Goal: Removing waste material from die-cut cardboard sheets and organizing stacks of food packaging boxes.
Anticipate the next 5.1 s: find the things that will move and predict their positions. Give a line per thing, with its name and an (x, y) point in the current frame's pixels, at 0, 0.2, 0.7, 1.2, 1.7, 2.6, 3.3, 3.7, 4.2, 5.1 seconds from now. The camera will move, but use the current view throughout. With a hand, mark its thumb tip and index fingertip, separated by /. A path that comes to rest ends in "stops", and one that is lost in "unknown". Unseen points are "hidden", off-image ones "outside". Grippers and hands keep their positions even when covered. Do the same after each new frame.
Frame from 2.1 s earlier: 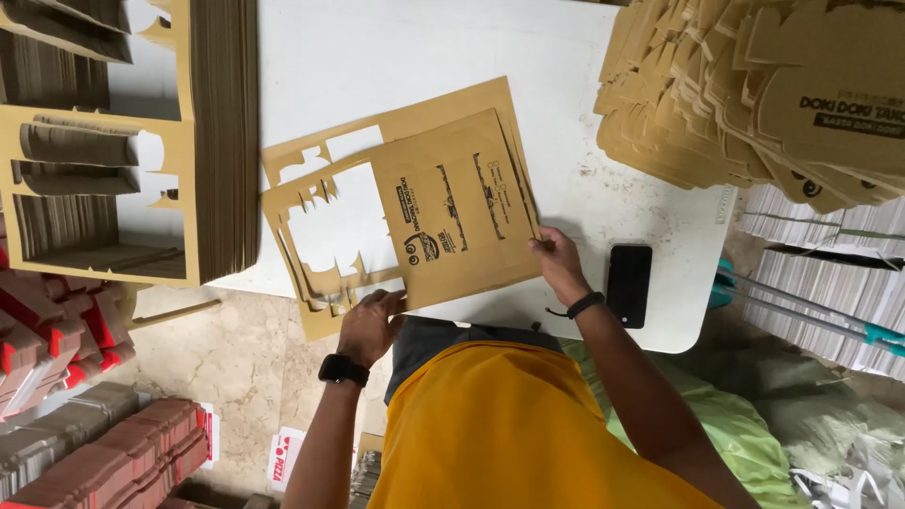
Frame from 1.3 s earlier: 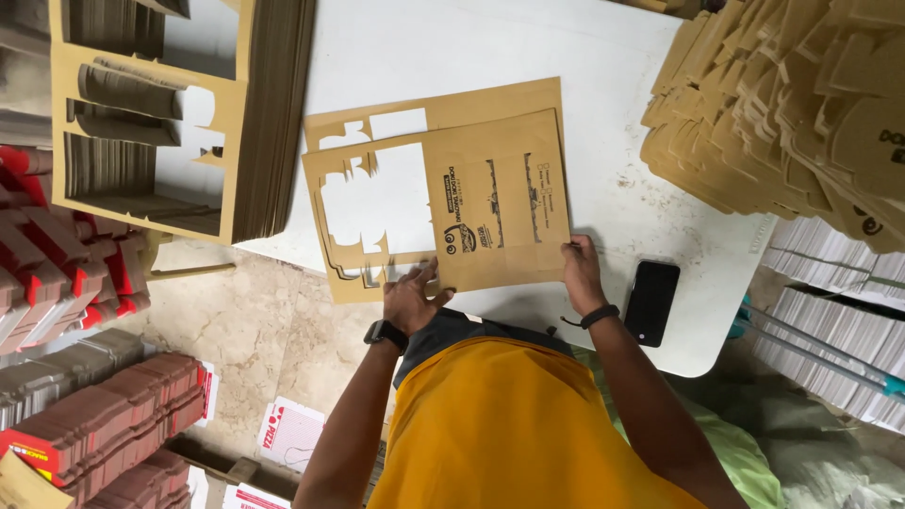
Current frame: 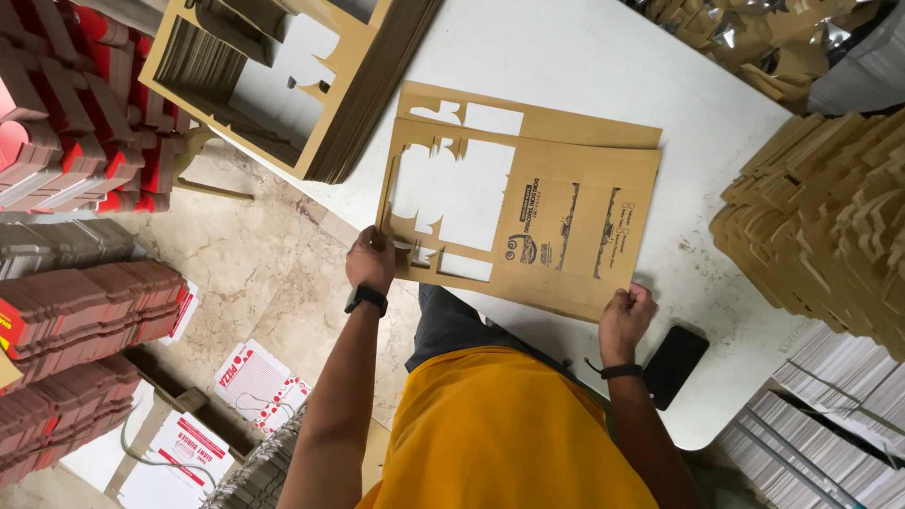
brown printed die-cut cardboard sheets: (515, 215) (513, 217) (509, 219) (510, 217) (507, 215) (513, 222) (505, 198) (491, 217) (486, 229) (485, 228)
left hand: (391, 243)/(377, 233) (386, 240)/(372, 225) (369, 242)/(358, 229) (369, 241)/(357, 228) (393, 237)/(374, 223) (379, 245)/(363, 233) (373, 221)/(356, 206) (371, 243)/(359, 226) (364, 256)/(352, 240) (352, 243)/(344, 227)
right hand: (619, 289)/(622, 286) (621, 290)/(624, 285) (627, 304)/(631, 296) (626, 303)/(631, 294) (616, 296)/(621, 293) (621, 307)/(623, 306) (615, 279)/(619, 277) (584, 288)/(594, 290) (590, 300)/(597, 298) (591, 306)/(592, 301)

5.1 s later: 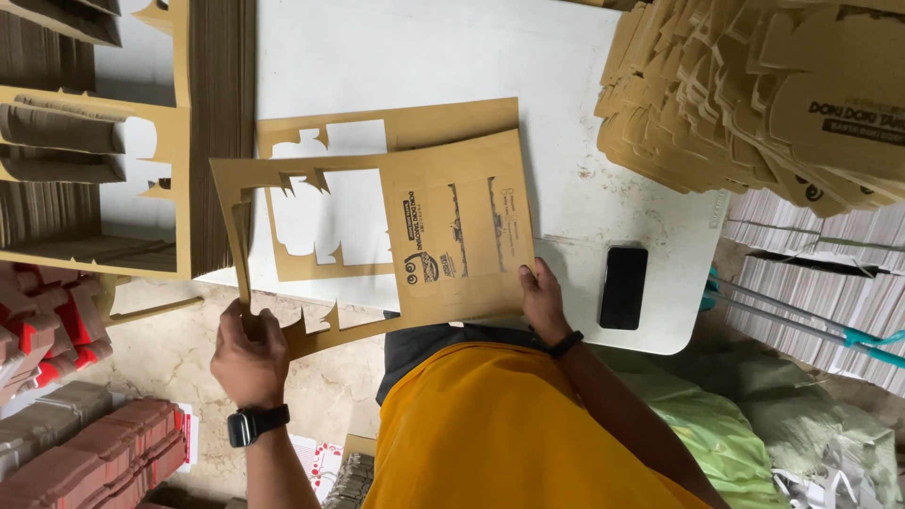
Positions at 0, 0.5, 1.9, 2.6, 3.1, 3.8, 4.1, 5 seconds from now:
brown printed die-cut cardboard sheets: (387, 240) (384, 205) (398, 200) (382, 215) (354, 211) (328, 206) (361, 192) (412, 149)
left hand: (262, 314)/(245, 304) (229, 301)/(202, 290) (301, 276)/(285, 272) (295, 284)/(297, 277) (306, 282)/(314, 234) (202, 184)/(332, 74) (184, 213)/(232, 132) (373, 244)/(359, 215)
right hand: (522, 266)/(526, 259) (545, 233)/(539, 226) (514, 235)/(536, 216) (399, 304)/(386, 284) (379, 316)/(377, 281) (456, 282)/(434, 266) (471, 291)/(443, 256) (365, 397)/(395, 191)

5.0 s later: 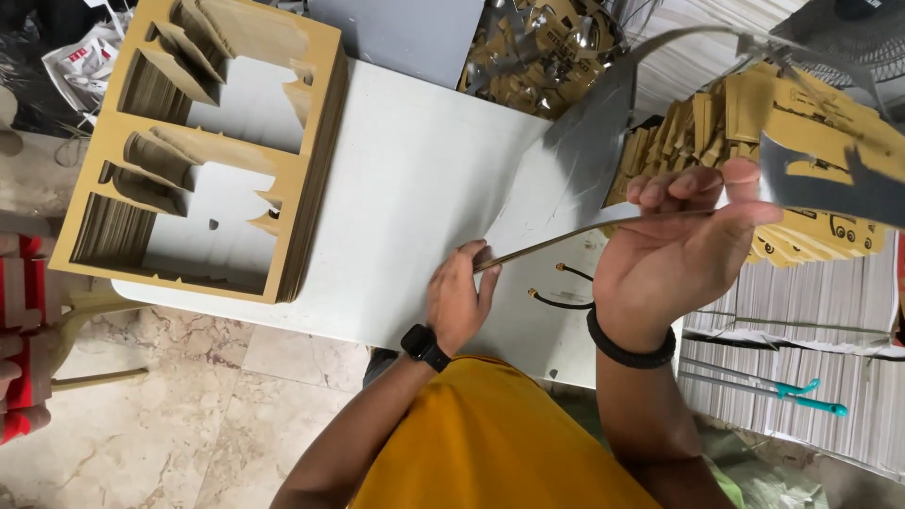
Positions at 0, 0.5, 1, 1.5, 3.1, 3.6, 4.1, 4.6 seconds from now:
brown printed die-cut cardboard sheets: (622, 177) (642, 185) (566, 189) (484, 245) hidden hidden hidden (464, 247)
left hand: (493, 268)/(482, 245) (496, 268)/(478, 264) (467, 301)/(470, 293) (427, 316)/(419, 319) unknown
right hand: (770, 223)/(721, 165) (763, 211)/(730, 169) (455, 125)/(491, 113) (522, 320)/(529, 307) unknown

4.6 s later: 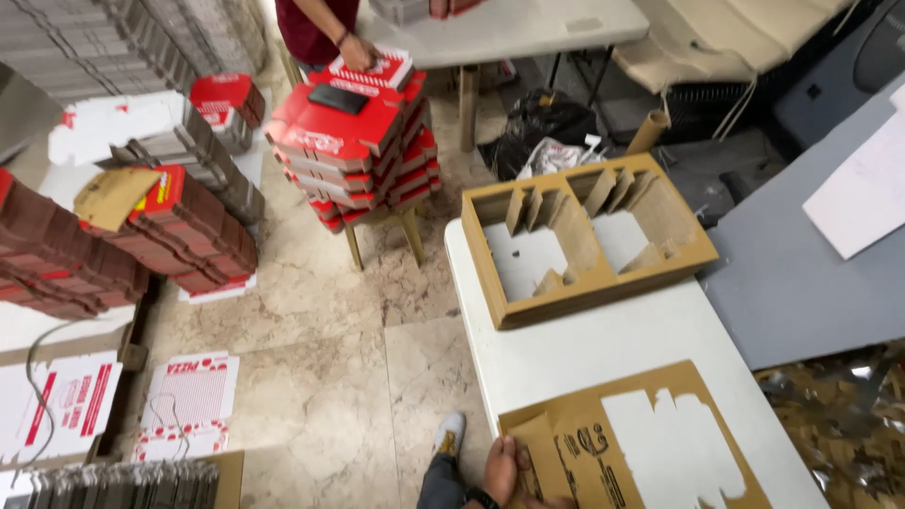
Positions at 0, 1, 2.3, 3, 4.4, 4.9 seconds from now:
brown printed die-cut cardboard sheets: (622, 452) (627, 463) (587, 456) (591, 461) (608, 479) (607, 473)
left hand: (507, 438)/(515, 454) (508, 432)/(496, 417) outside outside (572, 423)/(569, 417) (554, 420)/(554, 406)
right hand: (522, 485)/(531, 507) outside outside outside outside (567, 429)/(553, 443)

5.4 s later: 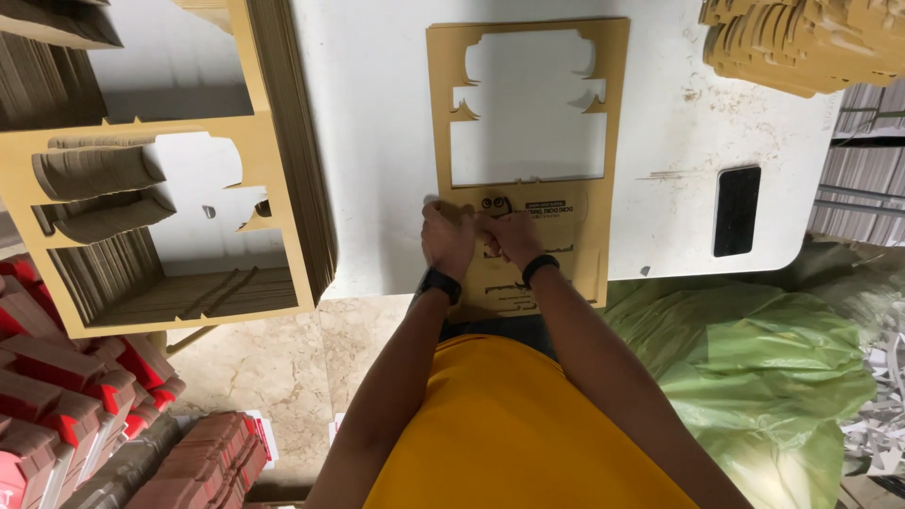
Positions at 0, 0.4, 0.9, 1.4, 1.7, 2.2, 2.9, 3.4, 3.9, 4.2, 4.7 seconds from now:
brown printed die-cut cardboard sheets: (525, 177) (526, 177) (529, 178) (530, 178) (529, 178) (535, 173) (532, 178) (527, 182) (527, 180) (532, 181) (548, 175)
left hand: (465, 216)/(439, 205) (468, 221)/(446, 205) (472, 207)/(448, 199) (462, 211)/(443, 189) (459, 203)/(443, 194) (480, 224)/(469, 204) (452, 244)/(453, 229) (463, 242)/(455, 243) (478, 243)/(449, 231) (478, 232)/(455, 214) (497, 236)/(481, 210)
right hand: (474, 218)/(487, 243) (475, 218)/(487, 244) (475, 221)/(486, 241) (478, 221)/(486, 241) (474, 214)/(483, 237) (477, 210)/(484, 235) (463, 237)/(478, 253) (492, 264)/(504, 276) (490, 269)/(503, 279) (480, 221)/(487, 254) (511, 235)/(509, 240)

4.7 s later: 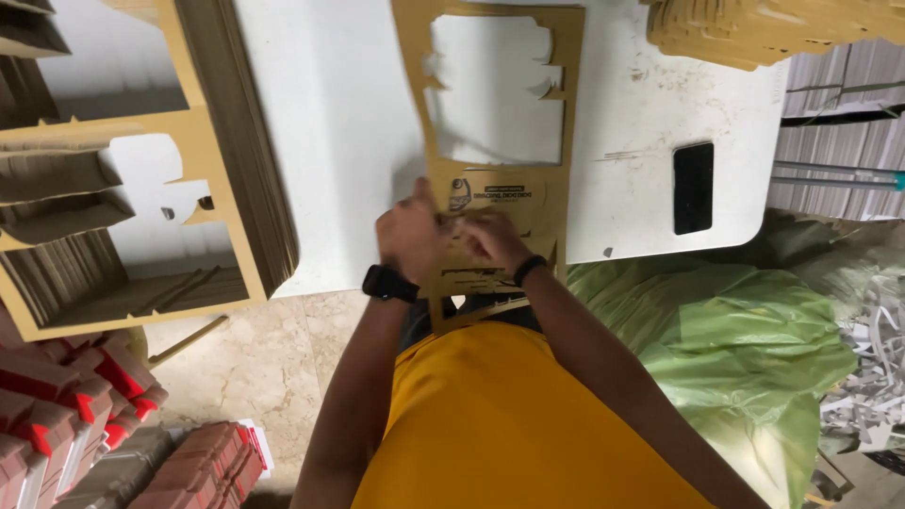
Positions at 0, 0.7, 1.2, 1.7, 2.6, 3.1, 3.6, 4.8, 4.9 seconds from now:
brown printed die-cut cardboard sheets: (495, 163) (472, 171) (475, 164) (477, 172) (484, 173) (478, 174) stops
left hand: (446, 225)/(430, 200) (408, 229)/(392, 215) (430, 225)/(384, 202) (539, 202)/(470, 165) (536, 198)/(468, 165) (555, 219)/(485, 174) (558, 216)/(480, 176) (548, 222)/(483, 176) (544, 236)/(496, 179)
right hand: (466, 224)/(466, 230) (549, 195)/(560, 194) (552, 195)/(553, 187) (551, 203)/(551, 195) (539, 199)/(556, 208) (558, 223)/(559, 214) (560, 221)/(560, 217) (558, 228)/(562, 223) (558, 228)/(560, 223)

